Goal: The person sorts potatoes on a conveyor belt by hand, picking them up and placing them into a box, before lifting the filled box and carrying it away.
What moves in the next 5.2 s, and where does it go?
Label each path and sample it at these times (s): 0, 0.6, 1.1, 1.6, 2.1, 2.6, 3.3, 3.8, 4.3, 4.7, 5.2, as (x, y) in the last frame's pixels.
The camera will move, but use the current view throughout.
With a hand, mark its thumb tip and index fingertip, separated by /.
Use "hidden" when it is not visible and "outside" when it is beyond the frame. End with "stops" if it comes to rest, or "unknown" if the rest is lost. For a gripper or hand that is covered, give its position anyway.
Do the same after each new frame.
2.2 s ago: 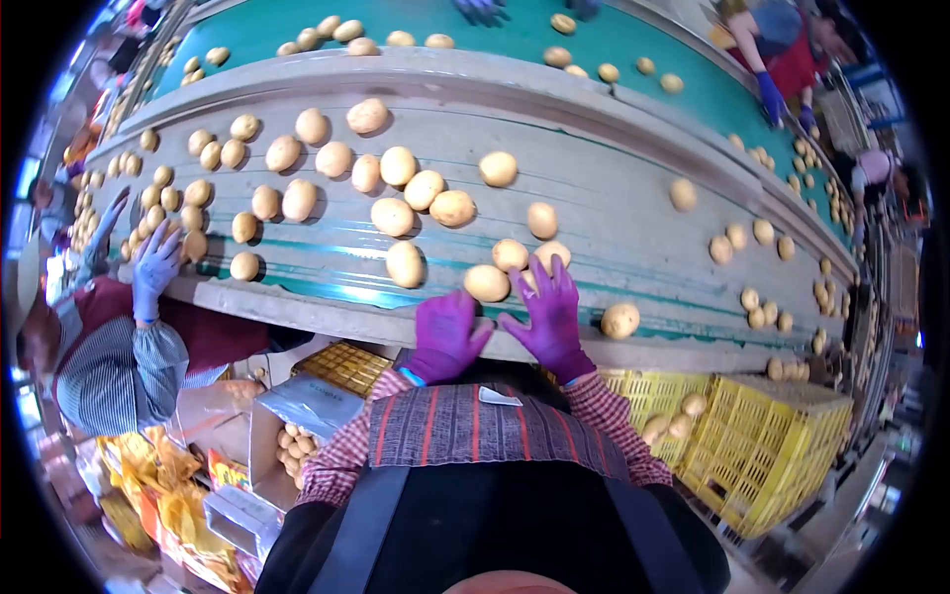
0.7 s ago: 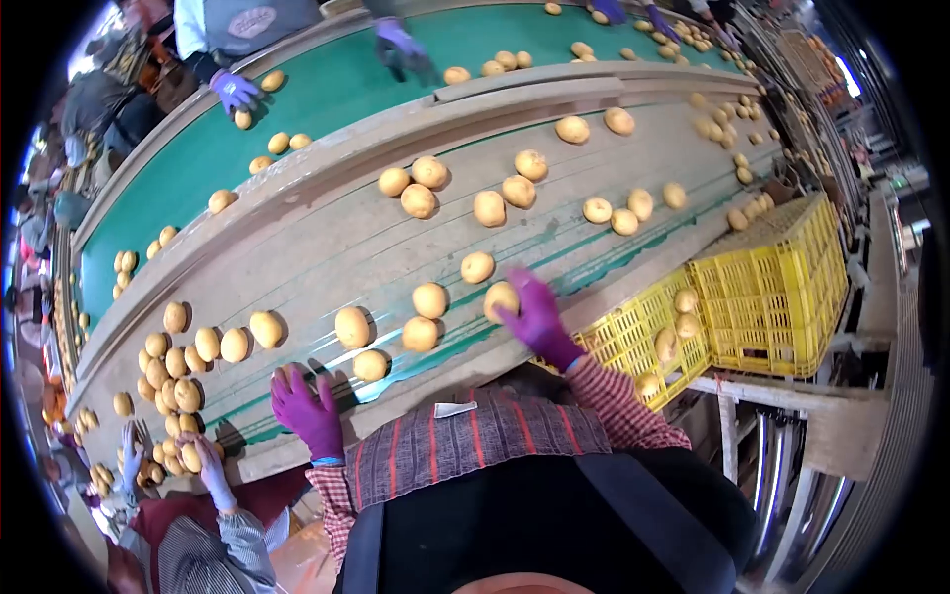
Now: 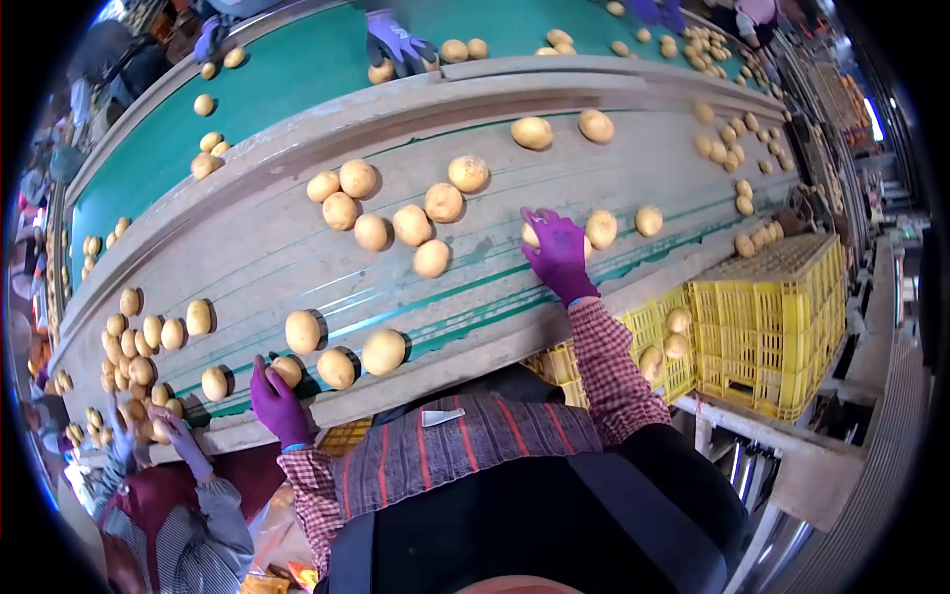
round yellow potato: (285, 371) (388, 401) hidden hidden hidden hidden hidden hidden hidden hidden hidden
small yellow potato: (534, 233) (317, 348) (364, 390) hidden hidden hidden hidden hidden hidden hidden hidden
round golden potato: hidden hidden hidden hidden hidden (744, 154) (744, 154) (733, 161) (740, 168) (743, 178) (654, 210)
left hand: (270, 368)/(259, 356) (334, 465)/(333, 437) (338, 484)/(308, 494) (385, 308)/(341, 298) (315, 197)/(282, 195) (517, 189)/(513, 163) (612, 200)/(605, 168) (696, 244)/(694, 217) (730, 182)/(722, 148) (731, 190)/(715, 155) (645, 219)/(627, 196)
right hand: (521, 243)/(527, 207) (357, 349)/(326, 331) (381, 430)/(347, 420) (512, 295)/(502, 258) (597, 196)/(608, 159) (578, 127)/(581, 106) (725, 163)/(728, 154) (718, 157)/(730, 153) (720, 172)/(715, 152) (741, 160)/(729, 149) (681, 218)/(679, 212)

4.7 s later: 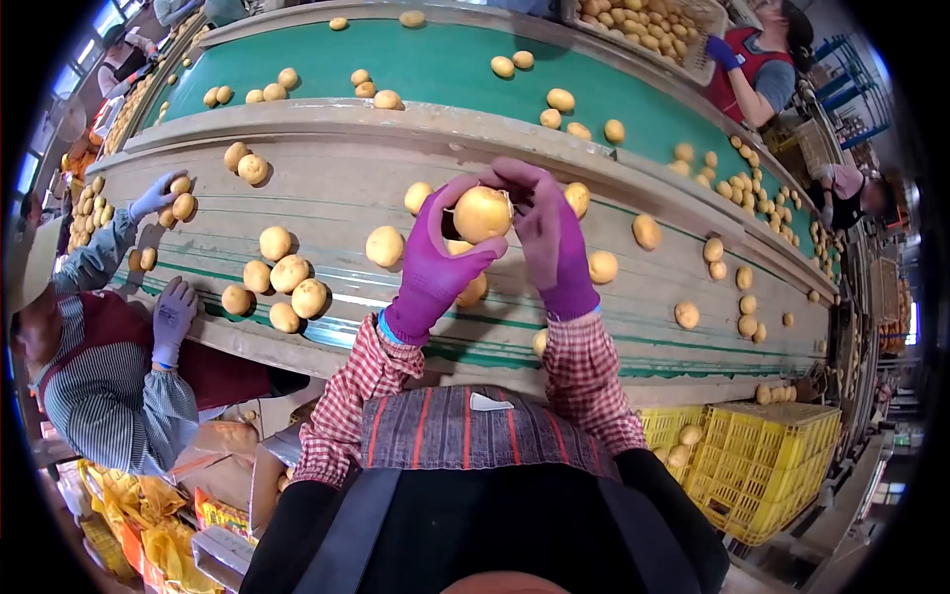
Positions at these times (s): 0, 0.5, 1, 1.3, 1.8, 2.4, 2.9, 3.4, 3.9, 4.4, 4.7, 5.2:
round golden potato: (482, 215) (393, 262) (498, 308) (498, 308) (498, 308) (498, 308) hidden hidden hidden hidden hidden hidden
oval yellow potato: (387, 215) (387, 215) (387, 215) (385, 213) (568, 266) hidden hidden hidden hidden hidden hidden hidden
blemished yellow potato: (717, 270) (717, 270) (717, 270) (717, 270) (717, 270) (717, 270) (717, 270) (728, 281) (773, 320) (746, 340) hidden hidden
small oval potato: (788, 319) (788, 319) (788, 319) (788, 319) (788, 319) (788, 319) (788, 319) (788, 319) (788, 319) (788, 319) (807, 326) (823, 321)
left hand: (505, 247)/(477, 183) (412, 277)/(388, 241) (475, 348)/(473, 311) (386, 231)/(375, 206) (457, 240)/(480, 225) (378, 480)/(352, 486) (624, 345)/(618, 316) (578, 257)/(561, 237) (695, 325)/(697, 303) (718, 347)/(716, 326) (714, 329)/(713, 310) (756, 365)/(755, 348)
right hand: (513, 187)/(497, 170) (482, 290)/(482, 281) (474, 273)/(475, 232) (521, 291)/(530, 256) (568, 348)/(568, 315) (579, 376)/(571, 351) (674, 307)/(676, 287) (718, 281)/(704, 263) (747, 338)/(759, 295) (727, 350)/(735, 324) (768, 322)/(783, 311) (796, 311)/(785, 303)

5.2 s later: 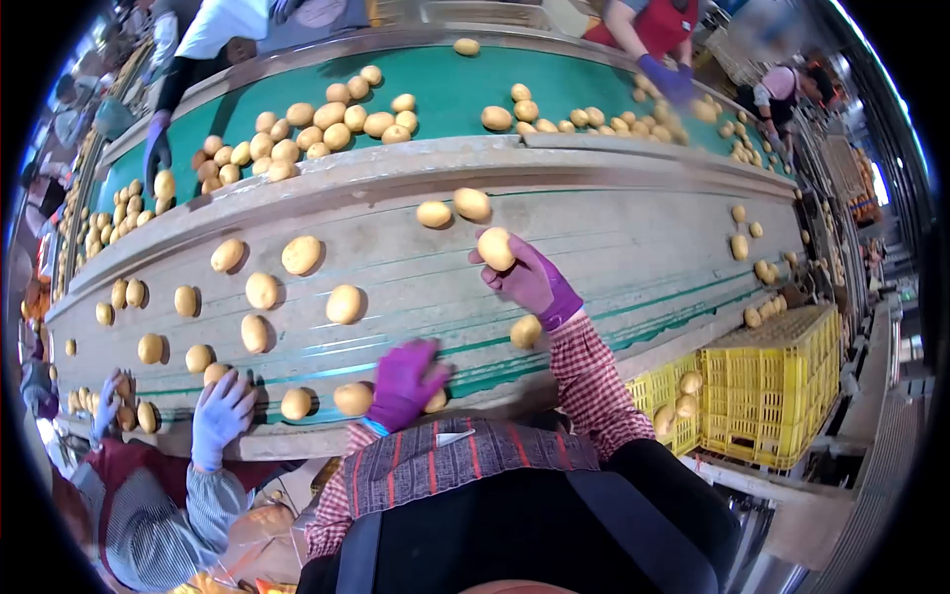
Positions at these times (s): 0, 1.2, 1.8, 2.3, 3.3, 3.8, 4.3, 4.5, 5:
oblong yellow potato: hidden (532, 307) (533, 297) (559, 314) (584, 246) (636, 270) (636, 270) (636, 270) (647, 275)
left hand: (448, 370)/(438, 341) (536, 325)/(528, 306) (560, 312)/(545, 293) (601, 316)/(585, 301) (633, 250)/(624, 228) (695, 271)/(689, 269) (687, 286)/(671, 280) (697, 282)/(687, 275) (712, 276)/(707, 269)
right hand: (509, 238)/(482, 234) (543, 307)/(540, 286) (582, 336)/(570, 312) (585, 280)/(573, 257) (652, 270)/(650, 253) (687, 274)/(684, 258) (728, 239)/(727, 224) (735, 229)/(736, 218) (741, 276)/(740, 258)

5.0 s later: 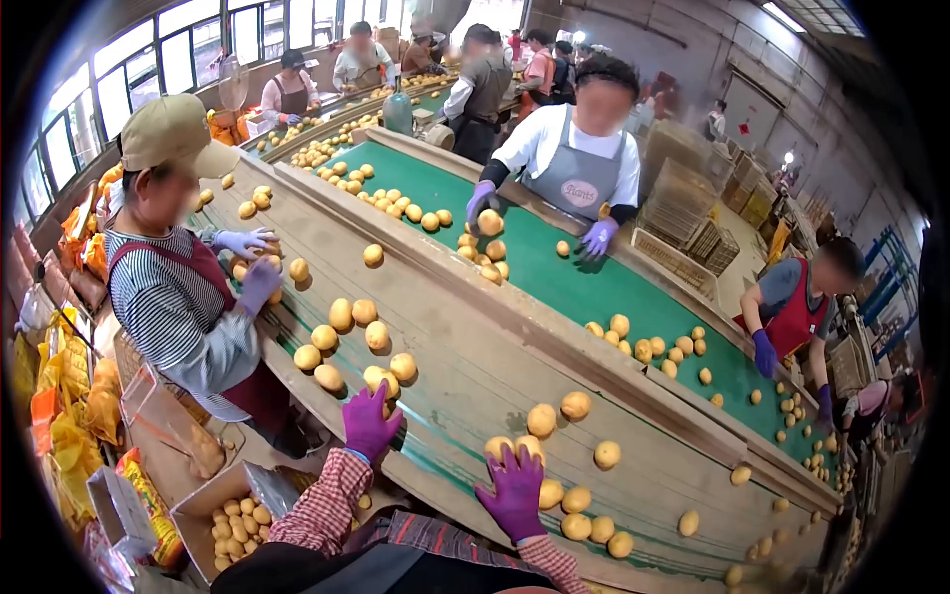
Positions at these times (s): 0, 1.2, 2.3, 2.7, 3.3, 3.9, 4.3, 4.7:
left hand: (400, 412)/(386, 383) (555, 511)/(554, 499) (634, 497)/(639, 482) (590, 483)/(584, 458) (653, 515)/(662, 502) (658, 528)/(664, 511) (672, 557)/(681, 541) (669, 561)/(672, 538)
right hand: (478, 486)/(493, 456) (579, 519)/(587, 498) (647, 540)/(653, 522) (641, 546)/(644, 532) (686, 540)/(697, 526) (691, 548)/(706, 537) (696, 559)/(700, 547) (702, 559)/(708, 544)

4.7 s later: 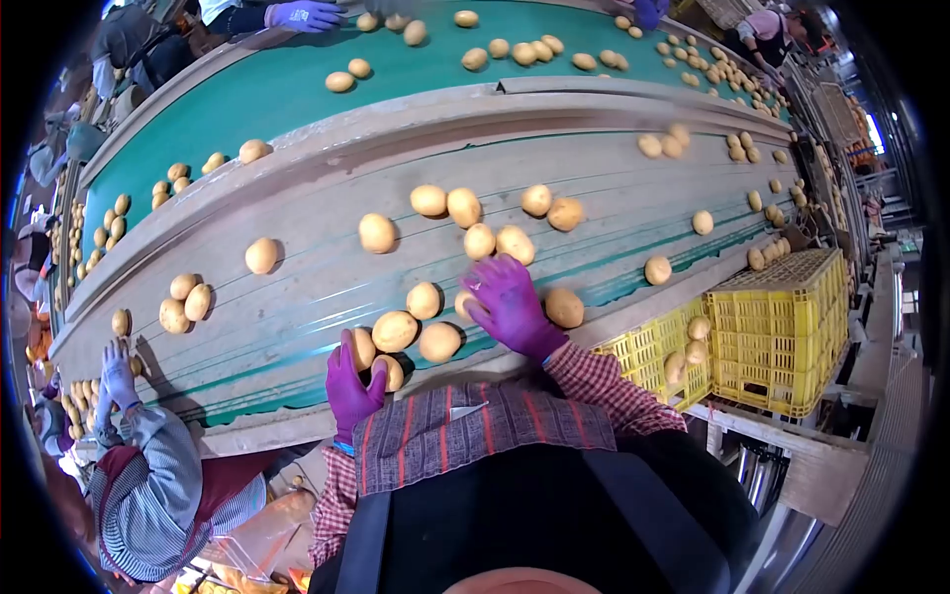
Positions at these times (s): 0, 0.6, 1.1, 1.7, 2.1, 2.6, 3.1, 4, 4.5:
smooth yellow potato: hidden hidden hidden (537, 244) (537, 217) (542, 216) (552, 211) (626, 204) (626, 204)
left hand: (385, 364)/(346, 329) (466, 359)/(463, 329) (480, 324)/(472, 297) (432, 357)/(403, 341) (480, 333)/(453, 327) (542, 308)/(524, 303) (611, 292)/(595, 286) (672, 252)/(655, 245) (691, 246)/(677, 244)
right hand: (458, 321)/(455, 284) (506, 292)/(505, 255) (501, 349)/(486, 316) (553, 342)/(537, 324) (590, 257)/(581, 225) (613, 255)/(606, 213) (641, 249)/(629, 214) (727, 210)/(722, 194) (742, 205)/(741, 190)

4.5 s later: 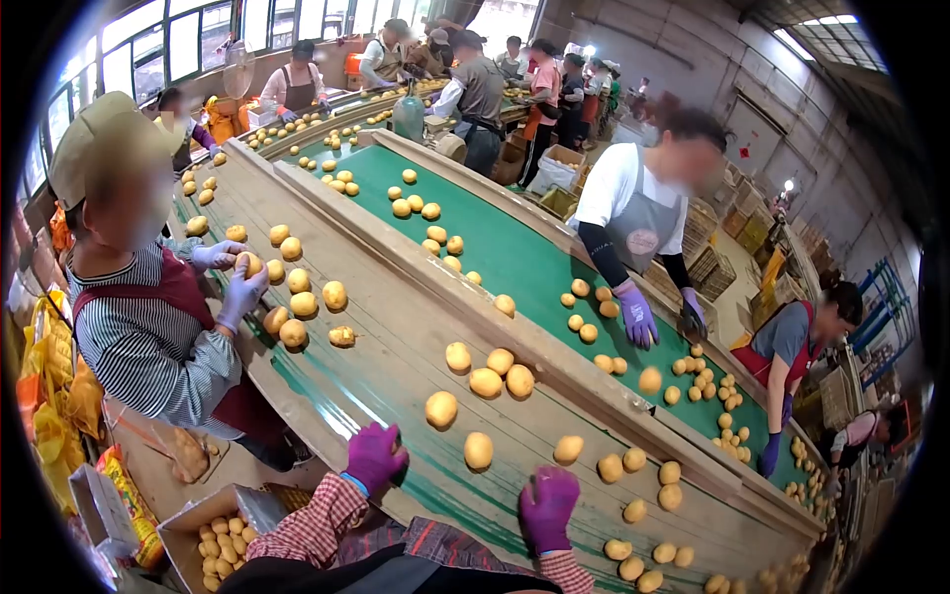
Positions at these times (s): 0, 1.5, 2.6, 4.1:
left hand: (405, 451)/(394, 433) (593, 465)/(586, 448) (636, 574)/(650, 551) (681, 567)/(688, 551)
right hand: (520, 489)/(533, 472) (633, 556)/(638, 542) (668, 589)/(674, 575) (750, 575)/(760, 565)

